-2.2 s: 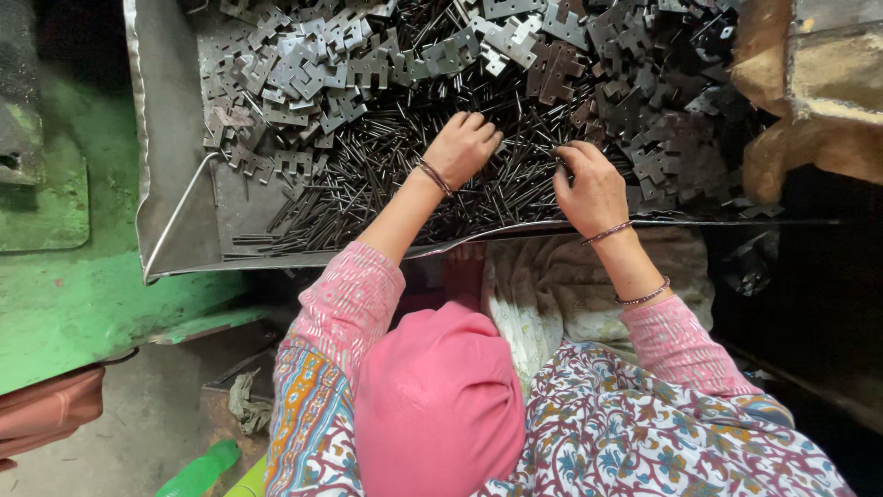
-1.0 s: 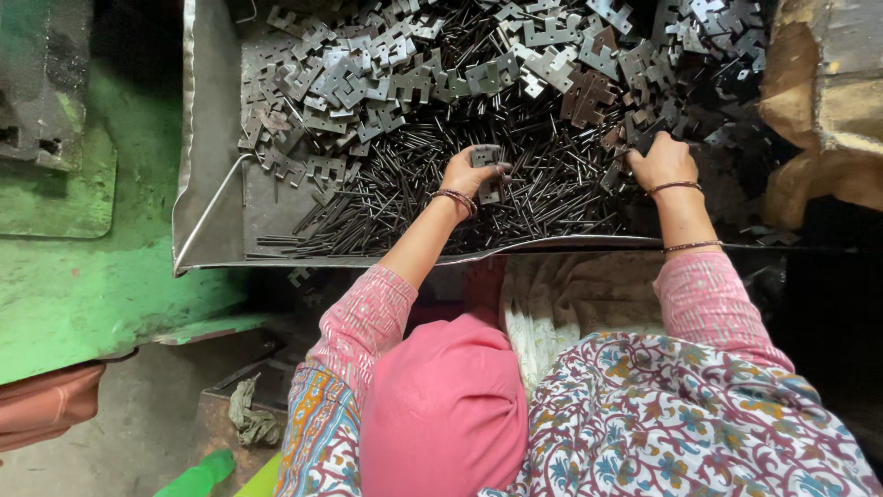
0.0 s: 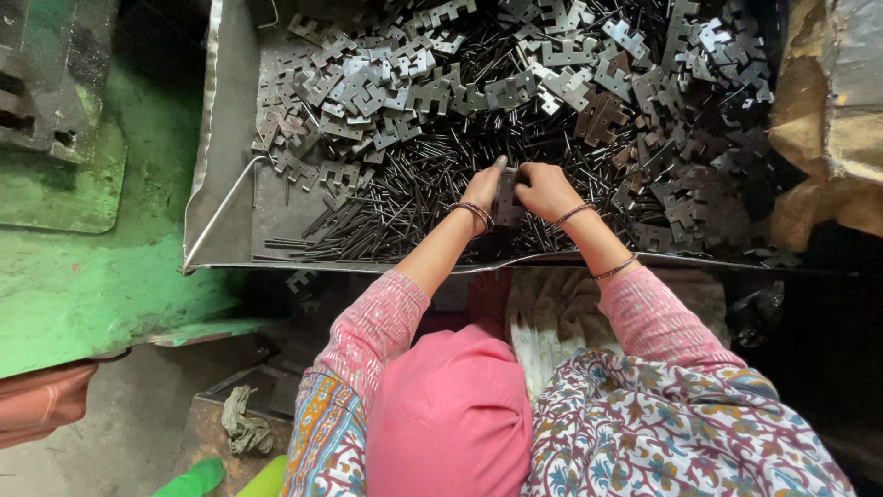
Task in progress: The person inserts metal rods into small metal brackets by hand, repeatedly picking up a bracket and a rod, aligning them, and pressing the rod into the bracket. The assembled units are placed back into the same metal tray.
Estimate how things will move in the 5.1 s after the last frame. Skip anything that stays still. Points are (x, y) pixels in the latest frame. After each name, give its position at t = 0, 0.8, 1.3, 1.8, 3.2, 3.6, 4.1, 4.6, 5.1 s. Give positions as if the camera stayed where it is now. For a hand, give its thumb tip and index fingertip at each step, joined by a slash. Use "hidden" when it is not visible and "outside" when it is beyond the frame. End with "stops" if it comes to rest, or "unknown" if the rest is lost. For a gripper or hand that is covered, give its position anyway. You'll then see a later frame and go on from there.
notched metal hinge bracket: (502, 196) (507, 161) outside hidden hidden hidden hidden hidden hidden
notched metal hinge bracket: (509, 195) (511, 168) outside hidden hidden hidden hidden hidden hidden
notched metal hinge bracket: hidden hidden hidden hidden hidden hidden (508, 177) (500, 175) (506, 194)
notched metal hinge bracket: hidden hidden hidden hidden hidden hidden (667, 151) (693, 144) (511, 197)
left hand: (501, 158)/(515, 174) (504, 158)/(513, 151) (518, 143)/(539, 153) (510, 172)/(510, 167) (520, 184)/(527, 178) (517, 195)/(523, 190) (522, 180)/(518, 164) (520, 180)/(510, 165) (511, 156)/(522, 172)
right hand: (519, 183)/(519, 177) (515, 193)/(523, 170) outside (750, 130)/(749, 108) (605, 204)/(605, 193) (605, 204)/(605, 193) (662, 158)/(676, 149) (704, 154)/(707, 129) (529, 202)/(517, 200)

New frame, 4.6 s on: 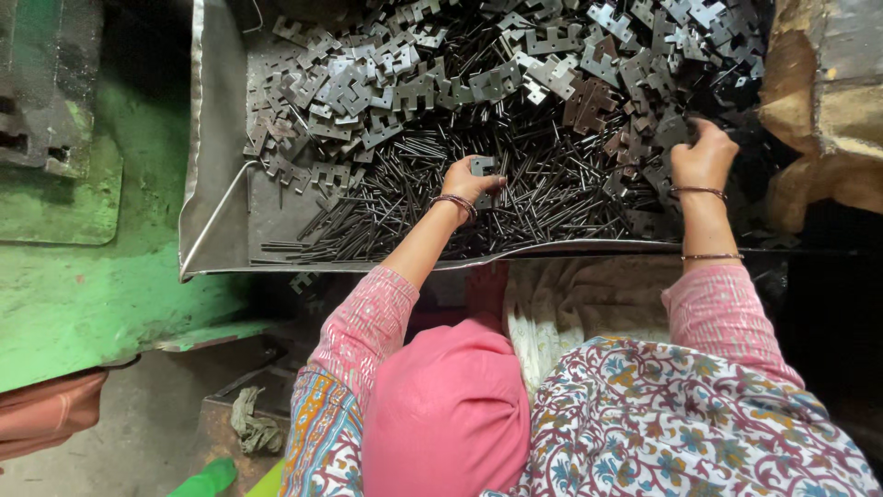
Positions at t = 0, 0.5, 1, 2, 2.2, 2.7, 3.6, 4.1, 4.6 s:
notched metal hinge bracket: (483, 175) (490, 194) (506, 189) (509, 171) (508, 174) (514, 184) (511, 179) hidden hidden
notched metal hinge bracket: (672, 133) (492, 197) (509, 193) (523, 179) (519, 178) (521, 195) (518, 183) hidden hidden
left hand: (503, 179)/(493, 164) (492, 155)/(504, 171) (496, 157)/(510, 166) (513, 184)/(515, 154) (508, 185)/(517, 154) (509, 185)/(521, 165) (505, 173)/(514, 156) (511, 162)/(522, 159) (403, 141)/(400, 135)
right hand: (683, 142)/(684, 117) (509, 201)/(497, 200) (527, 176)/(521, 155) (522, 196)/(526, 156) (522, 185)/(529, 158) (521, 171)/(526, 162) (519, 195)/(519, 168) unknown

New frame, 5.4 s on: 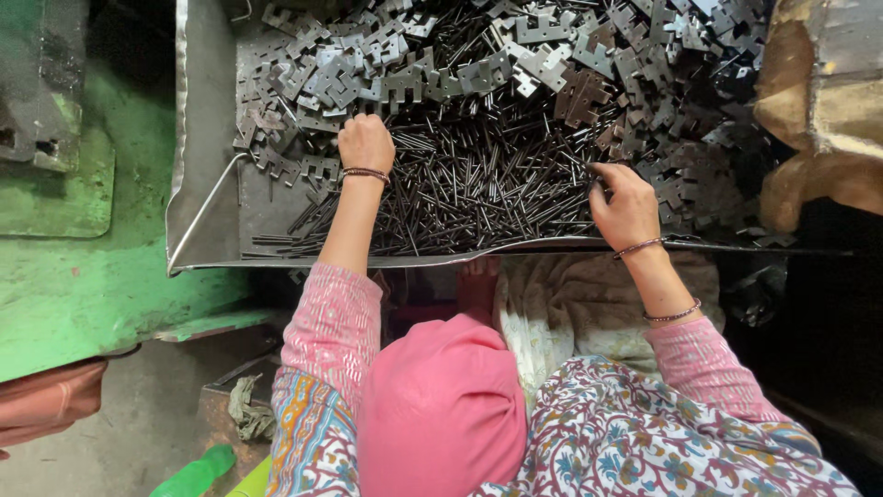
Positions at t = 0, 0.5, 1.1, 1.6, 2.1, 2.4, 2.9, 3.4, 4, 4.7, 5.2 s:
notched metal hinge bracket: hidden hidden hidden (496, 175) (484, 172) (487, 174) (483, 173) (487, 183) (488, 168) outside hidden
notched metal hinge bracket: hidden hidden hidden hidden (629, 146) (617, 137) (591, 141) (502, 172) (499, 173) outside hidden
left hand: (383, 128)/(379, 128) (503, 193)/(514, 188) (492, 200)/(501, 193) (509, 175)/(512, 163) (498, 170)/(500, 161) (499, 174)/(502, 164) (496, 171)/(498, 161) (480, 158)/(493, 155) (486, 157)/(496, 154) (497, 147)/(518, 159) (504, 162)/(520, 170)
right hand: (595, 181)/(592, 163) (605, 181)/(603, 161) (607, 182)/(605, 160) (601, 182)/(599, 166) (630, 155)/(636, 138) (614, 157)/(622, 139) (584, 148)/(587, 139) (531, 173)/(526, 169) (505, 176)/(512, 154) (816, 6)/outside unknown

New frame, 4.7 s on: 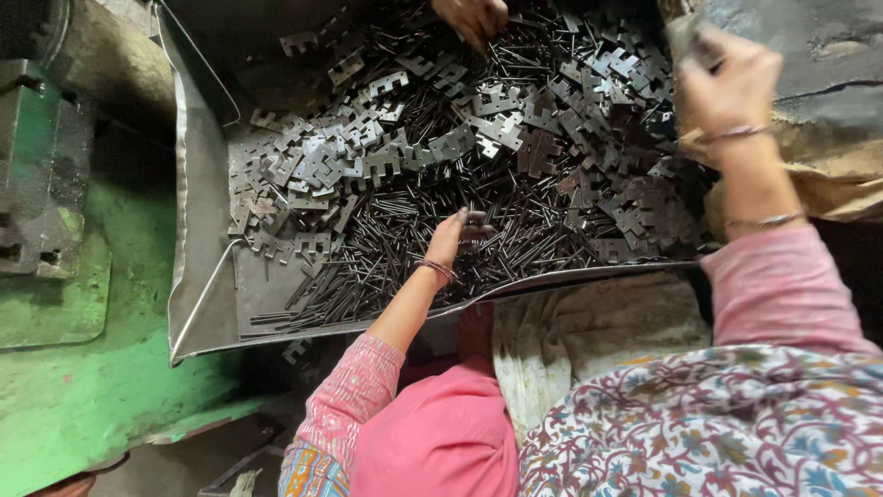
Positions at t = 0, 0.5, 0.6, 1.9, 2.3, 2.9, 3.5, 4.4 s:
notched metal hinge bracket: hidden hidden hidden hidden (400, 218) (455, 227) (442, 215) (460, 200)
left hand: (462, 207)/(484, 215) (472, 219)/(488, 225) (473, 223)/(486, 226) (358, 214)/(356, 205) (391, 222)/(393, 219) (467, 222)/(464, 215) (454, 226)/(435, 193) (453, 206)/(451, 206)

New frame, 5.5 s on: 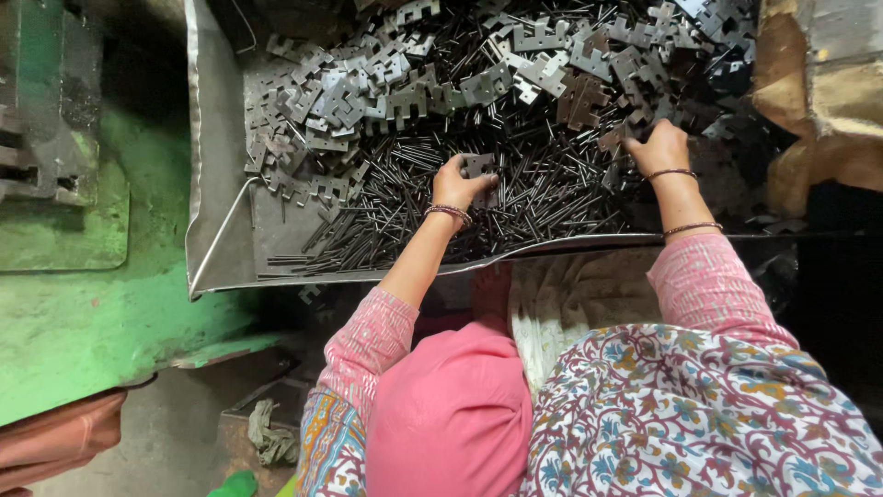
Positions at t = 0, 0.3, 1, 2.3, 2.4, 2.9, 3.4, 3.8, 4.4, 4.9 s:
notched metal hinge bracket: (480, 175) (476, 180) (484, 198) (494, 191) (491, 193) (483, 196) (488, 197) (491, 196) (488, 189) (489, 187)
notched metal hinge bracket: (635, 133) (626, 140) (489, 202) (498, 193) (498, 193) (497, 191) (493, 196) (496, 196) (494, 188) (495, 186)
left hand: (493, 180)/(483, 166) (494, 185)/(483, 174) (492, 169)/(498, 179) (486, 167)/(501, 170) (487, 167)/(502, 172) (484, 164)/(503, 173) (485, 165)/(503, 172) (487, 168)/(502, 172) (493, 176)/(501, 167) (492, 180)/(509, 170)
right hand: (625, 145)/(653, 137) (625, 159)/(641, 139) (545, 185)/(528, 174) (515, 200)/(514, 182) (514, 189)/(517, 173) (517, 173)/(515, 159) (502, 198)/(498, 185) (508, 206)/(501, 194) (519, 208)/(507, 193) (519, 207)/(492, 195)

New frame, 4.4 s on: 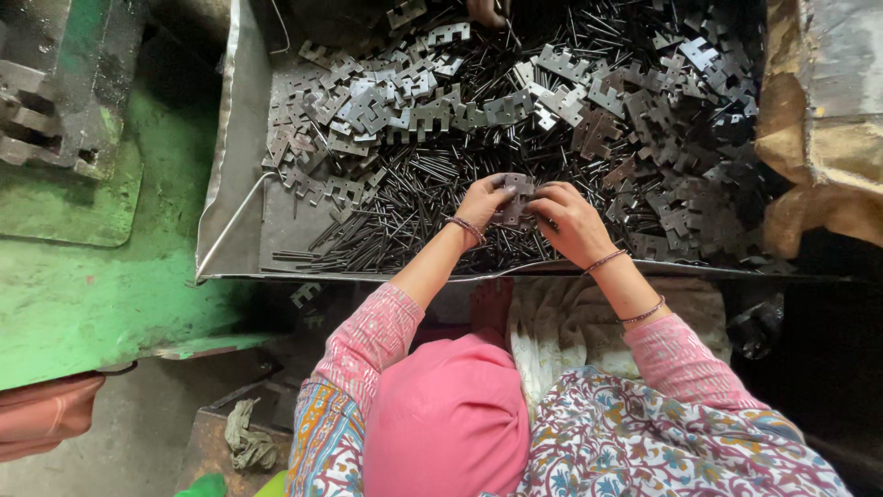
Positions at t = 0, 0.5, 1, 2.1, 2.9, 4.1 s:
notched metal hinge bracket: (512, 199) (514, 197) (542, 186) (545, 182) (641, 112) outside
notched metal hinge bracket: (519, 199) (520, 197) (546, 187) (550, 182) (644, 115) outside
left hand: (512, 189)/(521, 181) (512, 193)/(529, 184) (518, 189)/(538, 177) (516, 179)/(522, 167) (519, 177)/(531, 167) (529, 202)/(537, 192)
right hand: (540, 220)/(530, 205) (540, 220)/(515, 206) (552, 217)/(540, 198) (551, 206)/(547, 192) (674, 126)/(665, 115) (613, 284)/(641, 240)

